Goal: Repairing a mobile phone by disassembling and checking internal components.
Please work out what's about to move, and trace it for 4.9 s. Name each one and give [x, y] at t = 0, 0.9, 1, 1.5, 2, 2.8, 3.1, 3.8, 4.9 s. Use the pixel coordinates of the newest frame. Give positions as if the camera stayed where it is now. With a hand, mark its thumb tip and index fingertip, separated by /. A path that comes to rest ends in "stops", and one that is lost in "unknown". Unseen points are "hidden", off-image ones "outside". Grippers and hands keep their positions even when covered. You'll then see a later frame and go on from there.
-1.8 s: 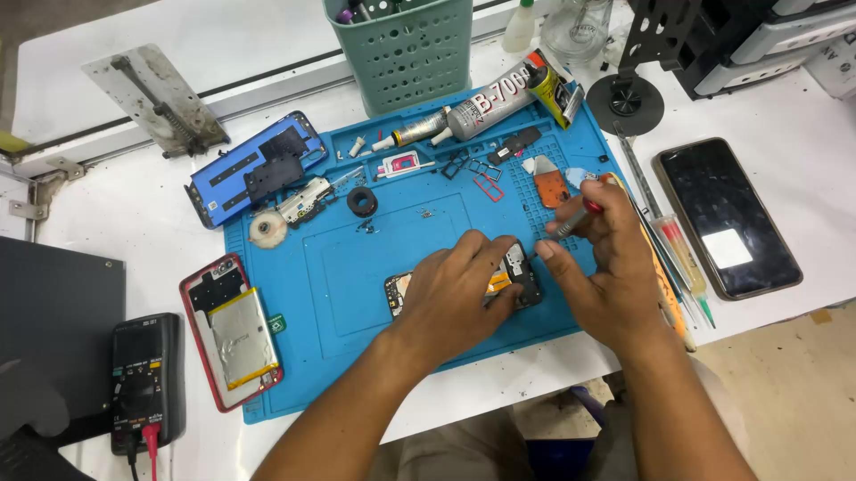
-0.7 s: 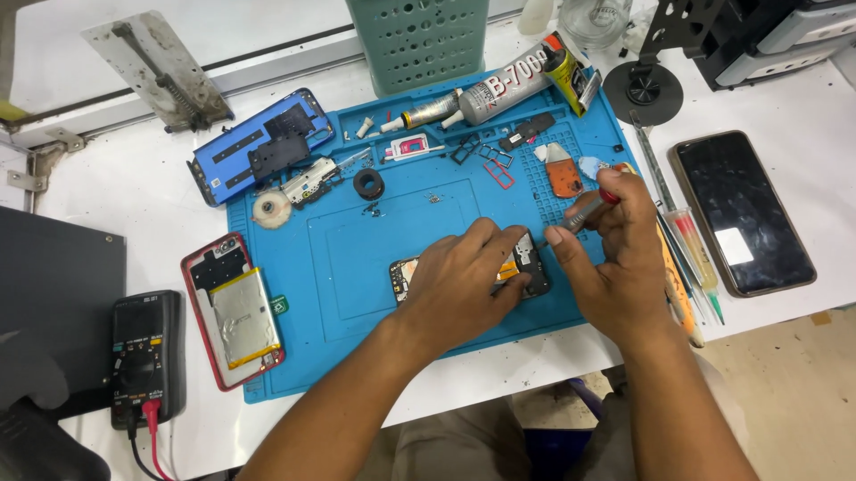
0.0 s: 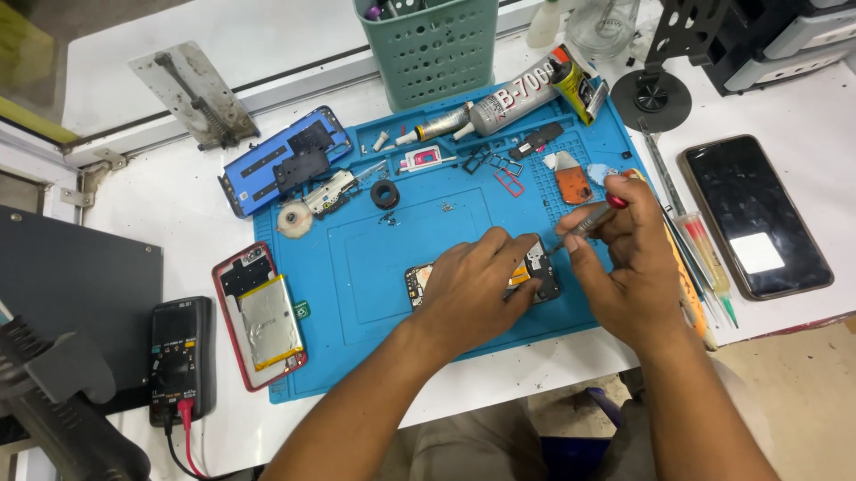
red-capped precision screwdriver: [587, 226] [588, 227] [584, 228] [588, 227] [586, 230] [586, 213] [569, 214] [556, 212] [570, 207]
left hand: [533, 284]/[533, 239] [534, 281]/[538, 241] [534, 280]/[537, 240] [532, 281]/[540, 241] [532, 267]/[534, 254] [433, 202]/[437, 197] [432, 207]/[439, 198] [443, 214]/[447, 204] [531, 266]/[533, 240]
right hand: [569, 240]/[613, 176] [569, 236]/[610, 178] [571, 240]/[602, 181] [582, 236]/[625, 172] [570, 247]/[628, 177] [575, 224]/[622, 165] [548, 226]/[590, 166] [542, 219]/[553, 167] [549, 209]/[579, 154]

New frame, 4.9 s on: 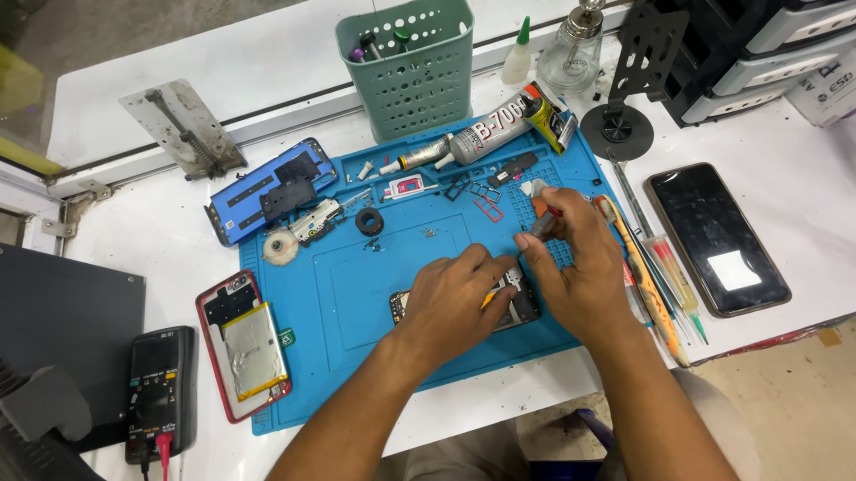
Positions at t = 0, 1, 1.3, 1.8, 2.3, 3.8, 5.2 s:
right hand: [521, 232]/[545, 182] [529, 232]/[552, 186] [525, 240]/[551, 189] [531, 235]/[559, 185] [537, 240]/[558, 186] [533, 240]/[564, 183] [529, 238]/[560, 182]

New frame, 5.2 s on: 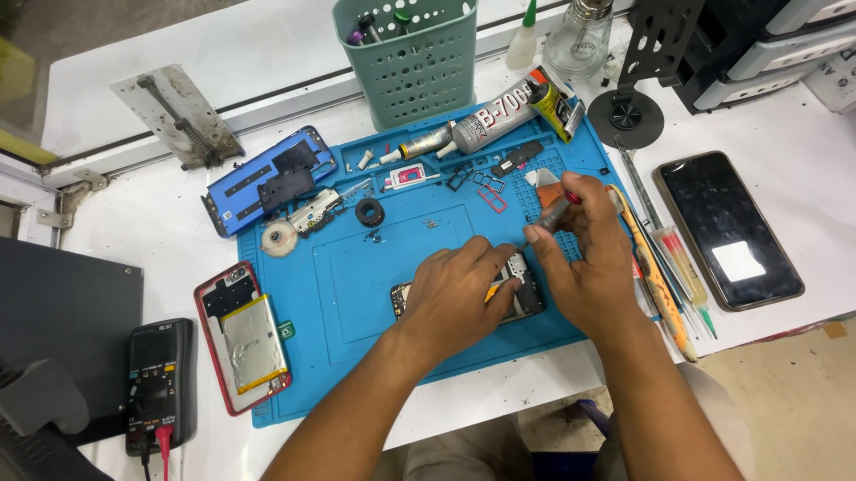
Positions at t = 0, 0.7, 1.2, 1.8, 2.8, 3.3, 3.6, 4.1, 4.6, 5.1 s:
red-capped precision screwdriver: [548, 219] [554, 215] [554, 218] [556, 215] [552, 221] [555, 219] [560, 220] [547, 225] [540, 223] [531, 230]
left hand: [512, 280]/[510, 248] [513, 279]/[512, 247] [515, 280]/[511, 249] [513, 280]/[511, 248] [513, 279]/[511, 248] [513, 281]/[510, 248] [504, 270]/[504, 245] [466, 246]/[465, 236] [412, 225]/[418, 216] [421, 228]/[426, 218]
right hand: [534, 227]/[568, 168] [531, 226]/[575, 165] [543, 225]/[580, 166] [533, 224]/[577, 162] [544, 230]/[576, 172] [549, 230]/[589, 167] [551, 232]/[601, 166] [541, 235]/[582, 174] [532, 234]/[566, 173] [520, 238]/[538, 189]

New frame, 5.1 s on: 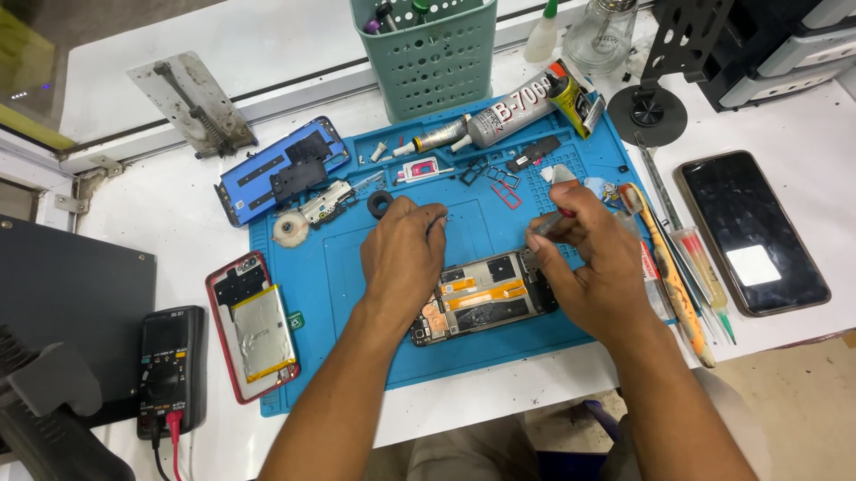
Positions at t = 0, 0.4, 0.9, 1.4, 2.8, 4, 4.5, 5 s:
left hand: [436, 222]/[440, 213] [502, 259]/[500, 237] [524, 288]/[508, 242] stops
right hand: [538, 235]/[558, 185] [533, 233]/[554, 184] [537, 228]/[559, 177] [541, 229]/[557, 174] [527, 242]/[557, 184] [530, 235]/[562, 179] [545, 237]/[576, 178] [547, 236]/[581, 176]

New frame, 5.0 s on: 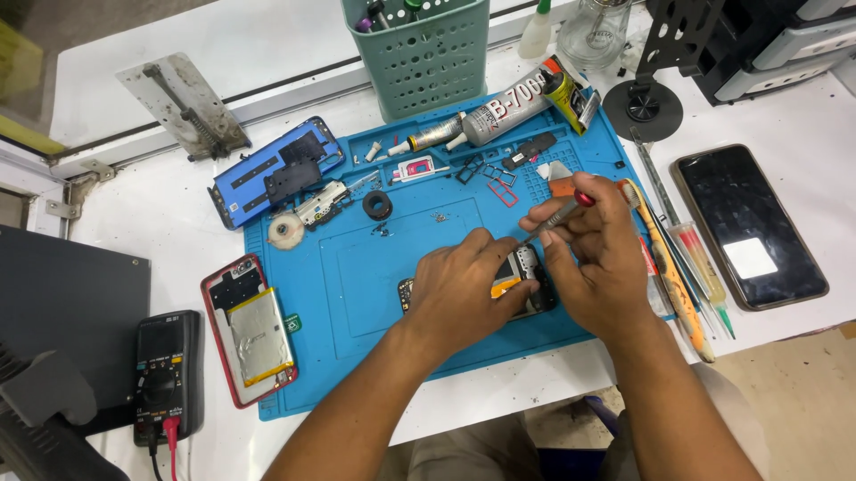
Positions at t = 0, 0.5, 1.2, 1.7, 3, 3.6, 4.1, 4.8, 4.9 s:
red-capped precision screwdriver: [554, 220] [558, 222] [563, 221] [597, 212] [629, 250] [616, 245] [621, 238] stops
left hand: [527, 284]/[512, 244] [513, 268]/[514, 245] [509, 258]/[514, 246] [438, 222]/[446, 211] [526, 328]/[503, 249] [533, 316]/[511, 239] [529, 316]/[508, 240] stops
right hand: [547, 233]/[581, 173] [551, 235]/[587, 175] [551, 237]/[597, 172] [574, 221]/[645, 156] [619, 274]/[617, 237] [610, 267]/[610, 241] [560, 290]/[555, 248] [545, 289]/[549, 250] [542, 289]/[547, 251]

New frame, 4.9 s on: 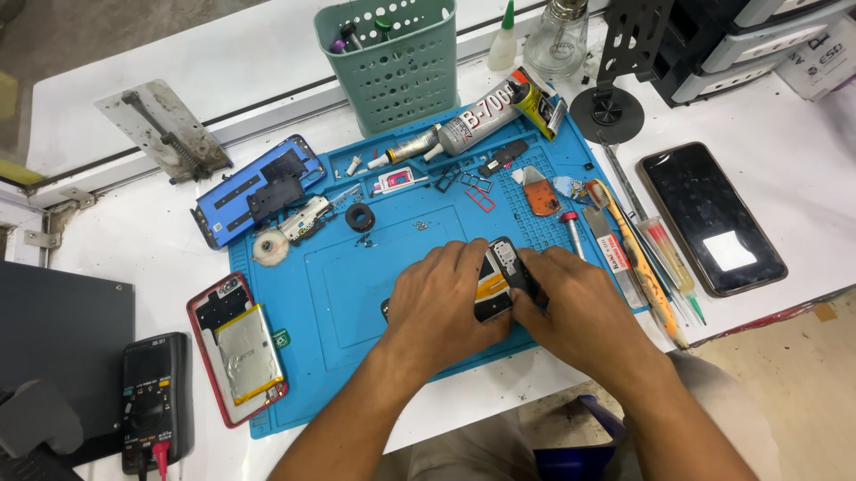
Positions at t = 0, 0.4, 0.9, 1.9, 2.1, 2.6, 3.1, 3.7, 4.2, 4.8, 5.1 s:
black phone speaker cover: [516, 270] [516, 271] [516, 272] [513, 271] [513, 270] [518, 270] [532, 263] [549, 243] [556, 231] [549, 210] [526, 204]
right hand: [516, 291]/[518, 254] [517, 292]/[516, 257] [516, 292]/[515, 258] [516, 291]/[515, 256] [524, 291]/[515, 259] [522, 283]/[516, 262] [531, 270]/[519, 258] [548, 254]/[547, 239] [556, 243]/[558, 227] [564, 232]/[554, 214] [544, 223]/[531, 203]

